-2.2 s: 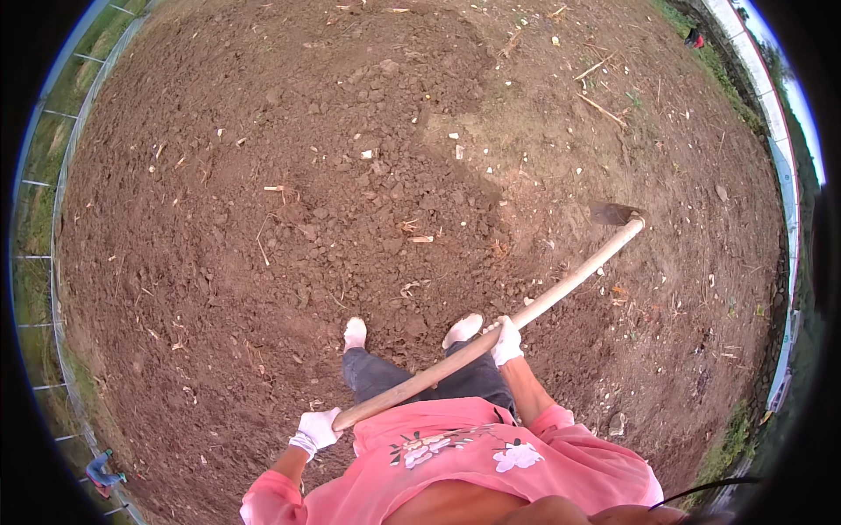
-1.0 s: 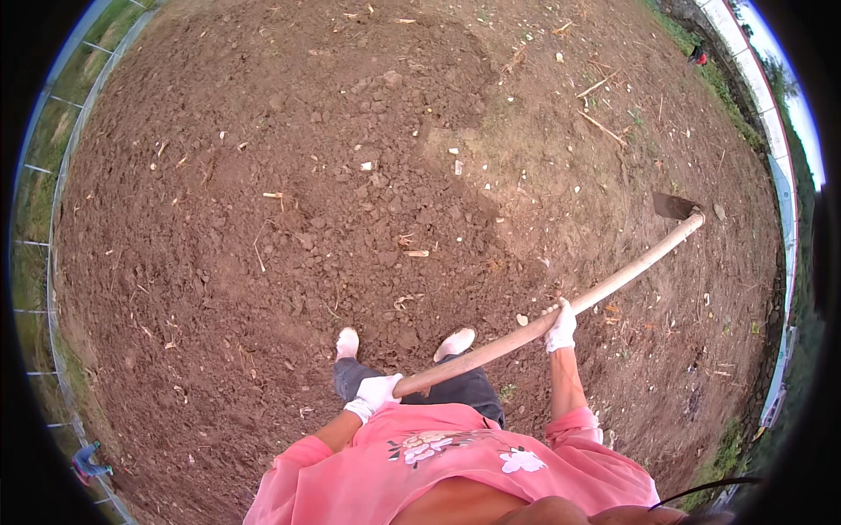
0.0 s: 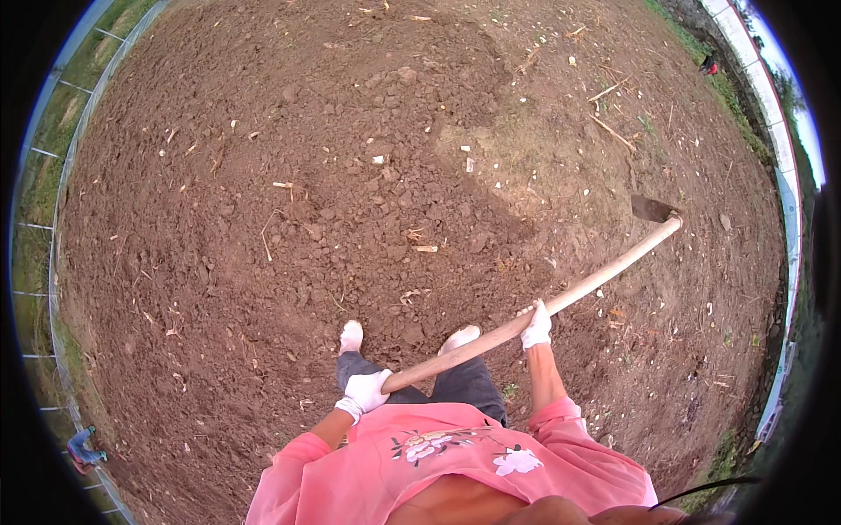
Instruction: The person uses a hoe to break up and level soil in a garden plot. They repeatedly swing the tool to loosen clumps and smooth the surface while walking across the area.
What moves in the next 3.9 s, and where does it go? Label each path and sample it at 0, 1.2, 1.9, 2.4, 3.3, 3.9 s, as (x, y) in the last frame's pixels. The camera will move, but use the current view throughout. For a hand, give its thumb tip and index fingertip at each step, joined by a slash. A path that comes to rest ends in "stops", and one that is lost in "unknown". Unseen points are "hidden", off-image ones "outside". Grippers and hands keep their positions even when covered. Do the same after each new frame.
long wooden-handled hoe: (552, 307) (607, 331) (521, 364) (618, 349) (574, 352) (556, 319)
left hand: (389, 389)/(387, 381) (452, 397)/(450, 385) (389, 430)/(387, 413) (459, 383)/(459, 373) (430, 416)/(428, 403) (467, 403)/(460, 390)
right hand: (534, 301)/(533, 306) (599, 321)/(597, 325) (509, 354)/(508, 358) (607, 338)/(605, 343) (561, 347)/(560, 351) (548, 312)/(547, 316)

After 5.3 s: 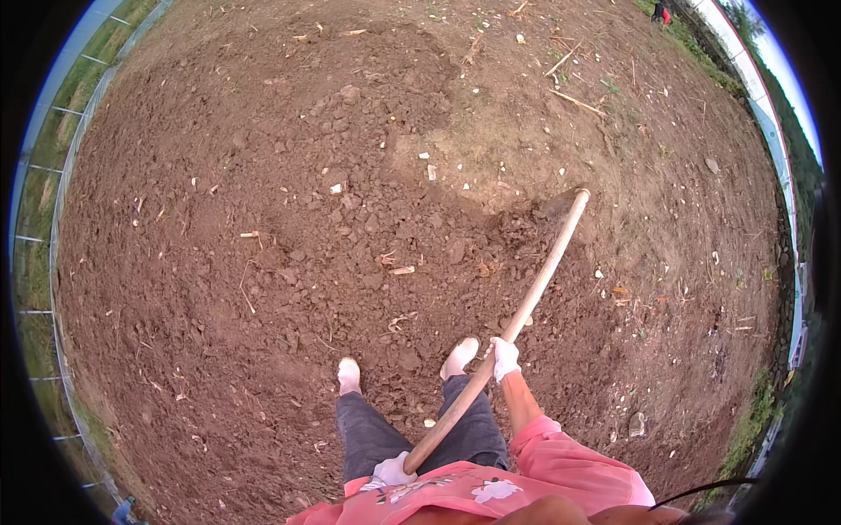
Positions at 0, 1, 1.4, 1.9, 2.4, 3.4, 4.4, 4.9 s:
long wooden-handled hoe: (509, 336) (477, 324) (551, 250) (472, 265) (491, 258) (472, 275) (552, 365) (674, 302)
left hand: (417, 474)/(407, 461) (421, 474)/(413, 463) (449, 424)/(443, 408) (438, 415)/(426, 408) (432, 435)/(423, 422) (422, 451)/(413, 441) (444, 461)/(441, 449) (542, 398)/(540, 383)
right hand: (491, 340)/(492, 342) (464, 336)/(465, 339) (530, 256)/(532, 260) (463, 260)/(465, 264) (471, 272)/(474, 274) (449, 299)/(454, 300) (528, 370)/(529, 372) (660, 296)/(658, 300)

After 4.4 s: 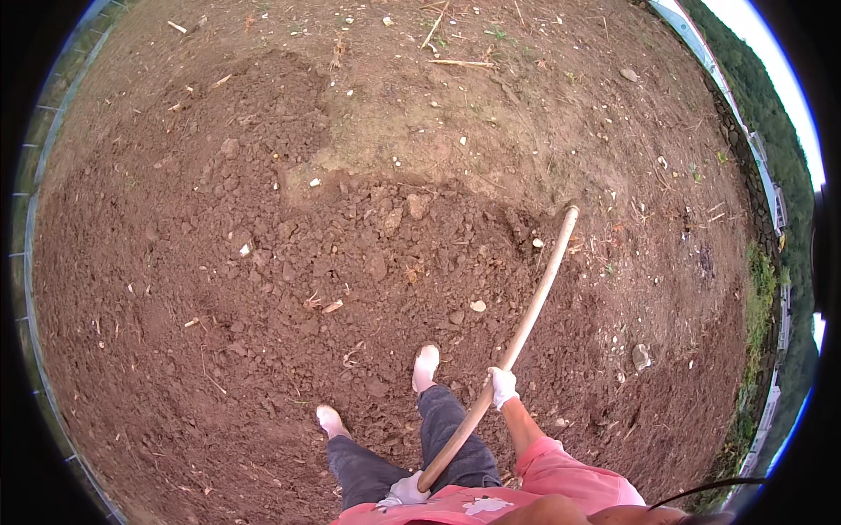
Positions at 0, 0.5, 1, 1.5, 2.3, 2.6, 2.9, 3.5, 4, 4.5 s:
long wooden-handled hoe: (511, 354) (624, 252) (491, 330) (574, 244) (494, 296) (616, 246) (604, 264) (573, 325) (594, 255) (547, 306)
left hand: (431, 486)/(427, 474) (501, 405)/(493, 389) (429, 475)/(419, 463) (466, 413)/(460, 396) (429, 461)/(419, 447) (492, 419)/(487, 400) (523, 390)/(516, 376) (436, 442)/(436, 427) (517, 363)/(509, 352) (447, 439)/(443, 422)
right hand: (490, 365)/(492, 367) (605, 248)/(605, 253) (469, 343)/(470, 345) (549, 256)/(549, 259) (473, 316)/(476, 319) (591, 257)/(592, 260) (596, 252)/(597, 257) (547, 332)/(547, 334) (584, 246)/(584, 251) (521, 322)/(521, 325)

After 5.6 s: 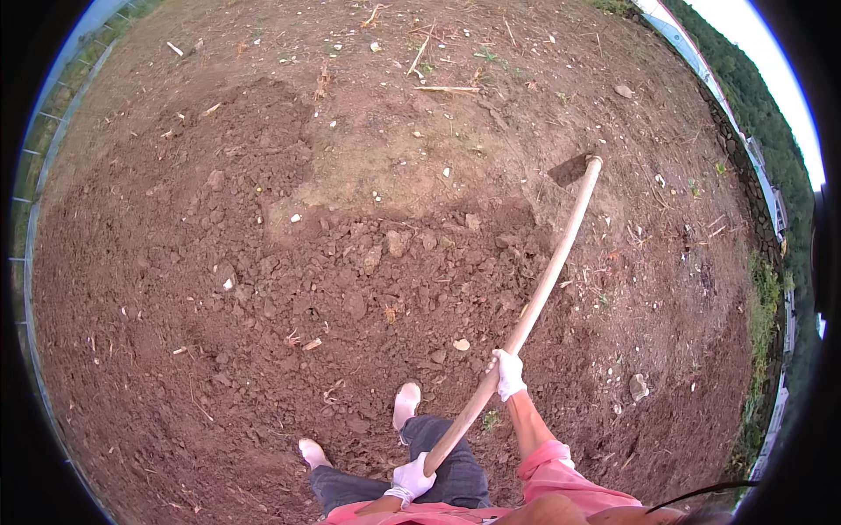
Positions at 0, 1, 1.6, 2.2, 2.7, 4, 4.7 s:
long wooden-handled hoe: (520, 332) (491, 339) (599, 311) (563, 372) (576, 309) (513, 345) (521, 290)
left hand: (436, 472)/(429, 457) (418, 486)/(409, 472) (517, 423)/(510, 410) (421, 466)/(421, 453) (499, 411)/(491, 402) (437, 470)/(430, 460) (485, 405)/(474, 398)
right hand: (495, 352)/(496, 355) (463, 365)/(466, 366) (591, 301)/(590, 306) (530, 381)/(530, 384) (565, 305)/(565, 310) (490, 362)/(493, 363) (513, 286)/(515, 289)

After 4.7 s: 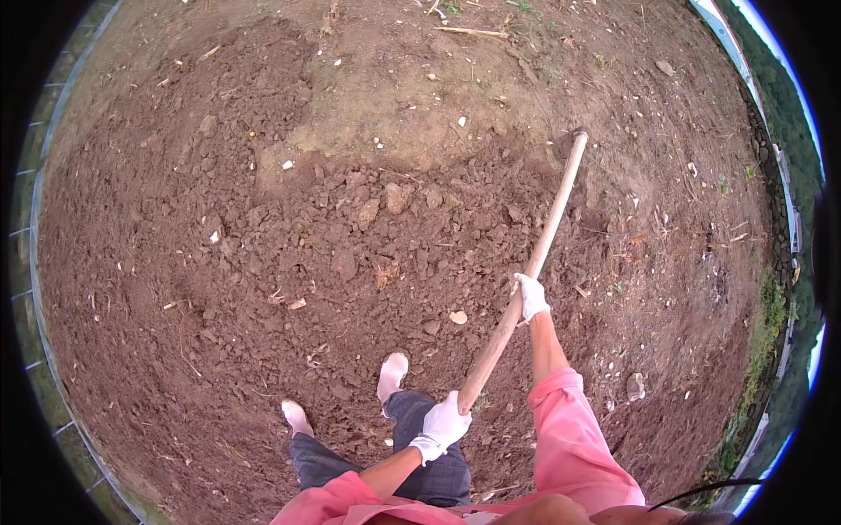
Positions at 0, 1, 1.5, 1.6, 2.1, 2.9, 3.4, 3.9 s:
long wooden-handled hoe: (531, 276) (441, 359) (373, 414) (387, 422) (337, 387) (111, 490) (79, 452) (60, 399)
left hand: (469, 407)/(459, 396) (331, 466)/(327, 446) (269, 507)/(262, 492) (267, 521)/(261, 506) (243, 496)/(237, 486) unknown
right hand: (523, 265)/(525, 270) (434, 349)/(436, 359) (341, 422)/(343, 427) (363, 421)/(365, 425) (379, 329)/(380, 334) (416, 427)/(414, 424) (414, 490)/(411, 489) (381, 472)/(379, 470)

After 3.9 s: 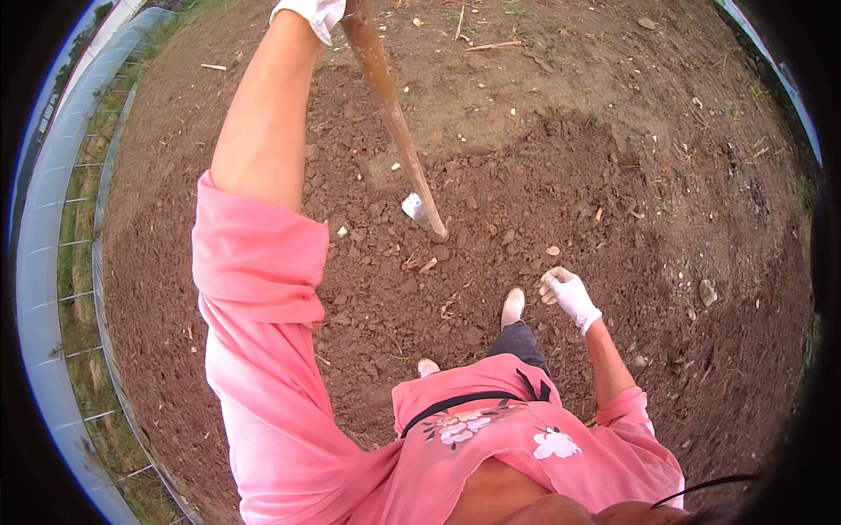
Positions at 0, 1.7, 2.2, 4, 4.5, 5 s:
long wooden-handled hoe: (403, 142) (389, 179) (411, 176) hidden (421, 38) (305, 28)
left hand: outside (394, 442)/(395, 435) (345, 439)/(349, 433) (209, 346)/(216, 350) (244, 112)/(252, 113) outside
right hand: (546, 276)/(543, 281) outside outside unknown

